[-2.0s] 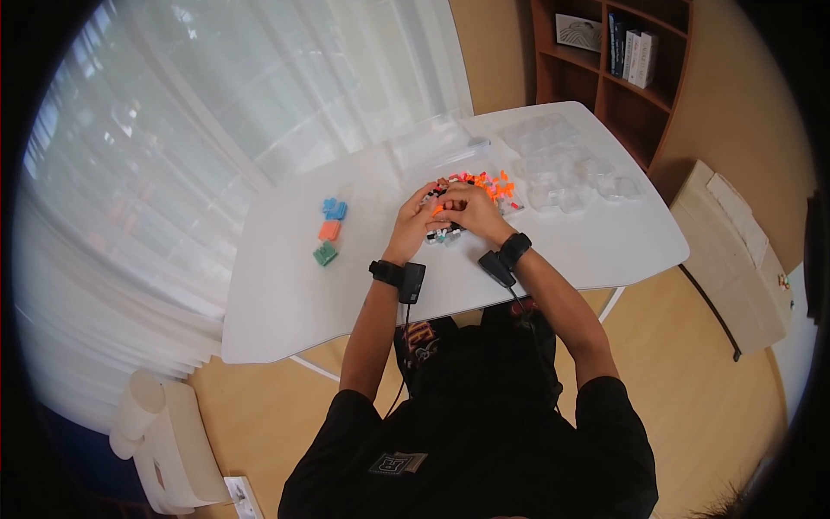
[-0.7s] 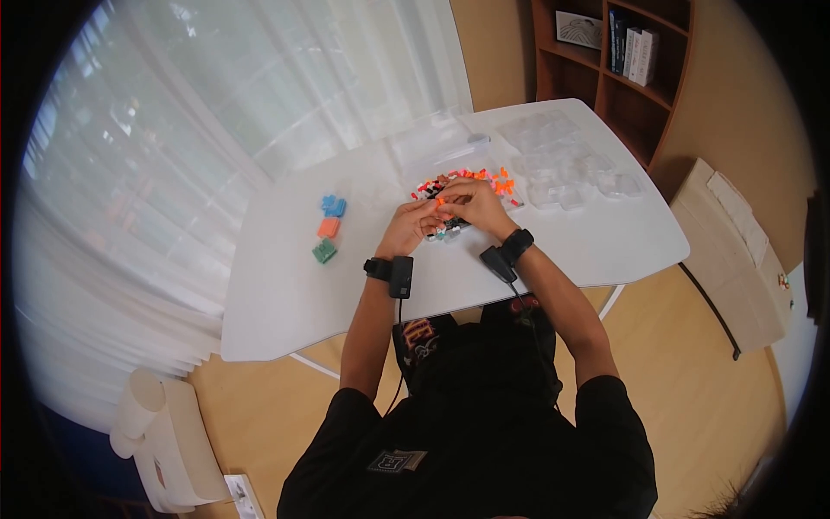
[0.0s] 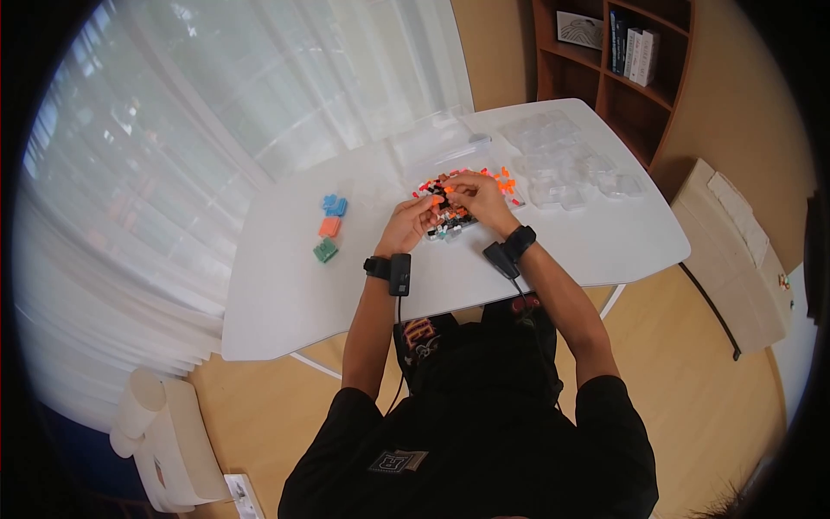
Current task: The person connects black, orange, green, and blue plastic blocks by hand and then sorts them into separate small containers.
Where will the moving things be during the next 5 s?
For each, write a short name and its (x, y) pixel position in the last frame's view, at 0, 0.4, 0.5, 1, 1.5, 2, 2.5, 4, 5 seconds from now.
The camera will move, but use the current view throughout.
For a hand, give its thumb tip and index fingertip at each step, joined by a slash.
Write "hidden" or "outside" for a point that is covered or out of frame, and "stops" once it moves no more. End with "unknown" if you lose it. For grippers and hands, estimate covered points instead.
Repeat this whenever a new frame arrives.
left hand: (428, 199)/(438, 199) (429, 199)/(439, 198) (431, 199)/(441, 199) (432, 202)/(441, 204) (435, 204)/(439, 210) (435, 205)/(440, 213) (435, 205)/(443, 214) (430, 198)/(437, 204) (438, 208)/(444, 216)
right hand: (450, 196)/(445, 184) (455, 184)/(453, 169) (444, 207)/(440, 191) (442, 206)/(442, 197) (441, 211)/(441, 200) (442, 214)/(438, 201) (442, 214)/(440, 204) (465, 184)/(456, 167) (442, 214)/(442, 211)

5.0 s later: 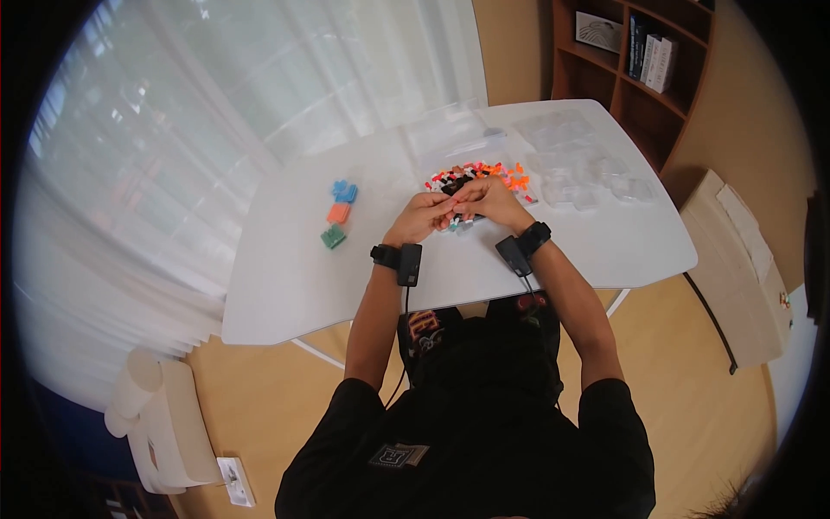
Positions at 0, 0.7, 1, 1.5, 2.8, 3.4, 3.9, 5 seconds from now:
small clear plastic container: (338, 213) (338, 213) (340, 210) (343, 207) (450, 183) (455, 177) (462, 172) (459, 181)
stack of flat orange blocks: (338, 213) (338, 213) (340, 210) (343, 207) (451, 182) (443, 196) (444, 195) (437, 204)
flat orange rectangular plate: hidden hidden hidden hidden hidden (449, 222) (457, 284) (457, 284)
left hand: (451, 201)/(457, 209) (444, 191)/(450, 198) (349, 186)/(348, 186) (351, 212)/(337, 214) (443, 171)/(447, 178) (427, 164)/(455, 171) (441, 173)/(451, 174) (437, 175)/(449, 187)
right hand: (455, 207)/(455, 204) (459, 203)/(457, 193) (486, 173)/(484, 162) (487, 168)/(482, 164) (452, 200)/(450, 171) (454, 191)/(455, 164) (458, 182)/(461, 157) (459, 188)/(457, 163)

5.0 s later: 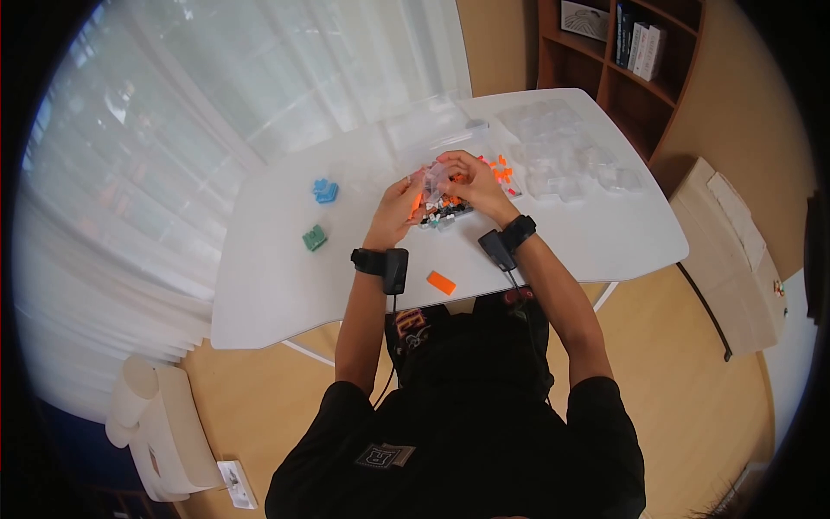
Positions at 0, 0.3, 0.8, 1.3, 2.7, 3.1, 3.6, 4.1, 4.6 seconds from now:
stack of flat orange blocks: (416, 204) (408, 201) (396, 197) (384, 193) (382, 201) (385, 201) (391, 200) (396, 201) (389, 199)
flat orange rectangular plate: (441, 283) (441, 283) (441, 283) (441, 283) (441, 283) (429, 269) (400, 191) hidden hidden
left hand: (416, 172)/(429, 184) (377, 172)/(377, 177) (373, 193)/(354, 184) (382, 173)/(388, 161) (392, 179)/(401, 180) (389, 182)/(395, 172) (376, 170)/(404, 177) (407, 189)/(414, 179) (402, 210)/(409, 173)
right hand: (440, 184)/(437, 159) (449, 176)/(446, 165) (553, 139)/(562, 132) (439, 181)/(444, 138) (489, 191)/(491, 172) (433, 277)/(425, 262) (396, 197)/(403, 185) (405, 194)/(405, 188) (401, 197)/(402, 193)

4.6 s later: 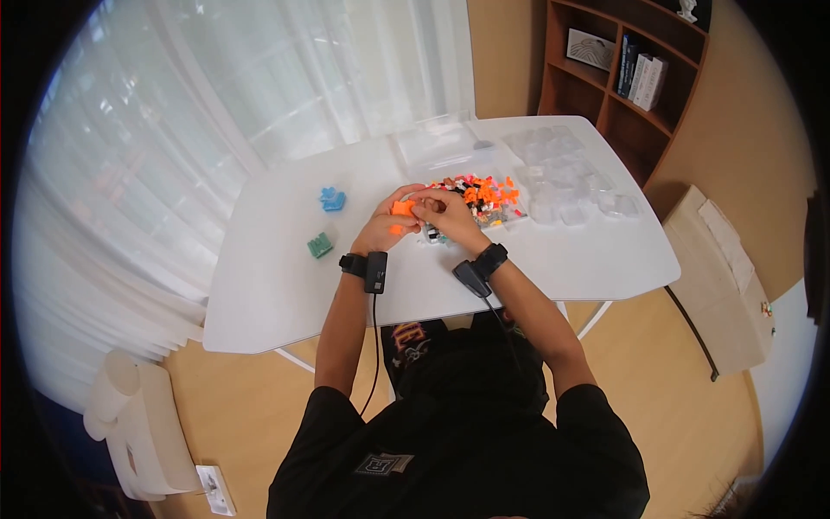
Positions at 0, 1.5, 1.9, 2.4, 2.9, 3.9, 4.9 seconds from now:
stack of flat orange blocks: (402, 210) (409, 217) (413, 213) (417, 206) (417, 208) (424, 218) (422, 210)
left hand: (415, 222)/(423, 187) (402, 186)/(420, 192) (399, 186)/(429, 193) (413, 201)/(429, 197) (416, 203)/(430, 201) (430, 218)/(441, 210) (430, 216)/(432, 207)
right hand: (415, 209)/(415, 206) (404, 238)/(405, 182) (409, 229)/(408, 188) (415, 223)/(415, 186) (414, 227)/(413, 188) (416, 234)/(409, 202) (422, 204)/(426, 199)

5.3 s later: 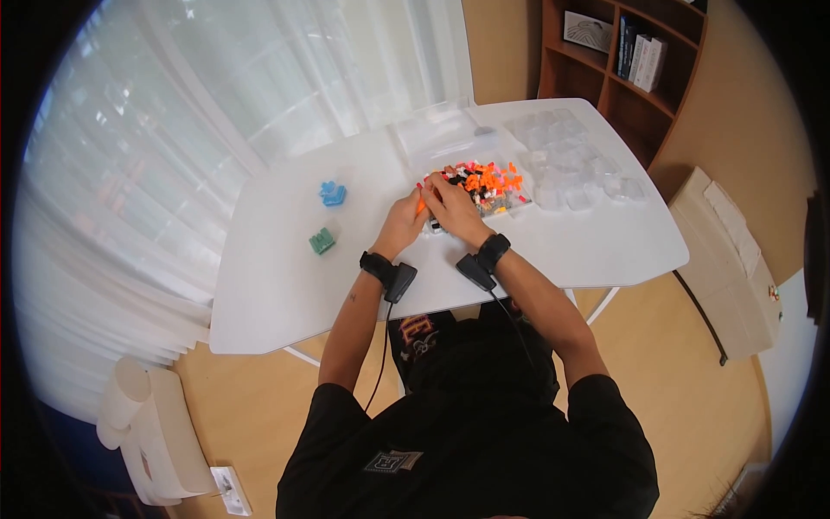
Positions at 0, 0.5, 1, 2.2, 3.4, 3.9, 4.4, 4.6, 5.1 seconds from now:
stack of flat orange blocks: (421, 204) (422, 202) (425, 200) (409, 191) stops
left hand: (431, 206)/(425, 196) (430, 205)/(424, 197) (431, 205)/(425, 197) (419, 188)/(420, 191) (426, 194)/(423, 198) (422, 195)/(423, 200) (418, 191)/(417, 201) (420, 191)/(421, 196) (425, 193)/(426, 196)
right hand: (425, 191)/(430, 192) (426, 186)/(430, 191) (434, 184)/(436, 187) (437, 179)/(433, 182) (424, 197)/(426, 198) (426, 198)/(427, 205) (438, 188)/(437, 185) (452, 176)/(446, 168) (433, 179)/(428, 181)

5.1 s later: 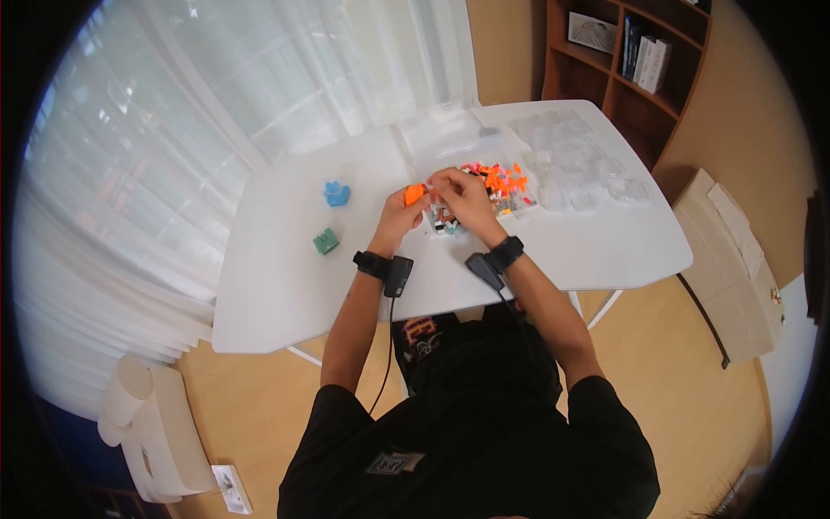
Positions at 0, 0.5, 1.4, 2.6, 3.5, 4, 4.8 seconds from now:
right hand: (438, 180)/(433, 183) (455, 508)/(429, 513) (428, 180)/(430, 183) (427, 186)/(425, 192) (428, 180)/(427, 192) (440, 172)/(440, 170) (423, 193)/(424, 191)

